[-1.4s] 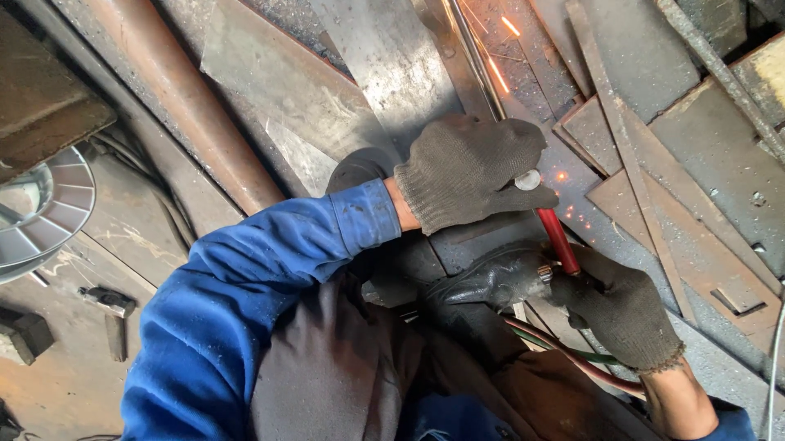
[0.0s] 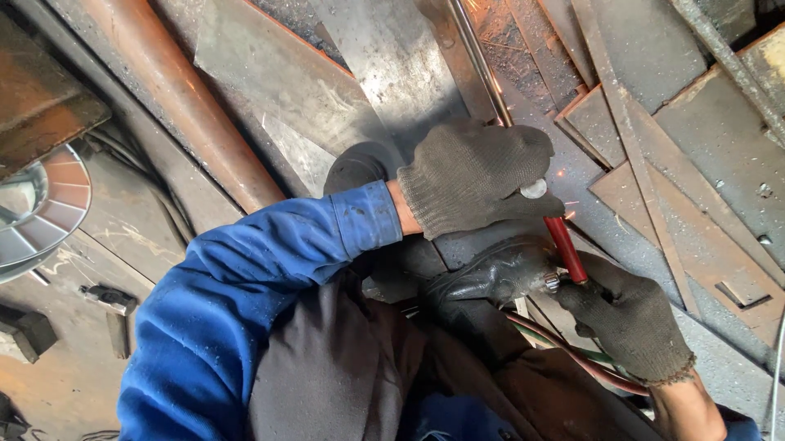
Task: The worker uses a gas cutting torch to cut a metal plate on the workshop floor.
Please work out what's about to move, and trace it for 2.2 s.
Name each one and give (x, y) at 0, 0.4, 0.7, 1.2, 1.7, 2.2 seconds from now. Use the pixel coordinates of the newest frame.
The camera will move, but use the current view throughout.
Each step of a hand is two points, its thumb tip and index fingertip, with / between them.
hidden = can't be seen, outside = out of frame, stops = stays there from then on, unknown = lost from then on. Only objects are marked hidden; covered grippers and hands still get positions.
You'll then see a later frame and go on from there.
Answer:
gas cutting torch with red handle: (552, 220) (554, 224) (557, 227) (557, 231) (561, 236) (562, 239)
left hand: (555, 214)/(543, 165) (555, 219)/(533, 169) (549, 214)/(548, 164) (535, 203)/(547, 171) (545, 215)/(546, 177) (535, 215)/(553, 179)
right hand: (556, 291)/(565, 264) (561, 297)/(569, 267) (565, 301)/(570, 283) (564, 304)/(572, 278) (570, 308)/(571, 285) (570, 311)/(572, 287)

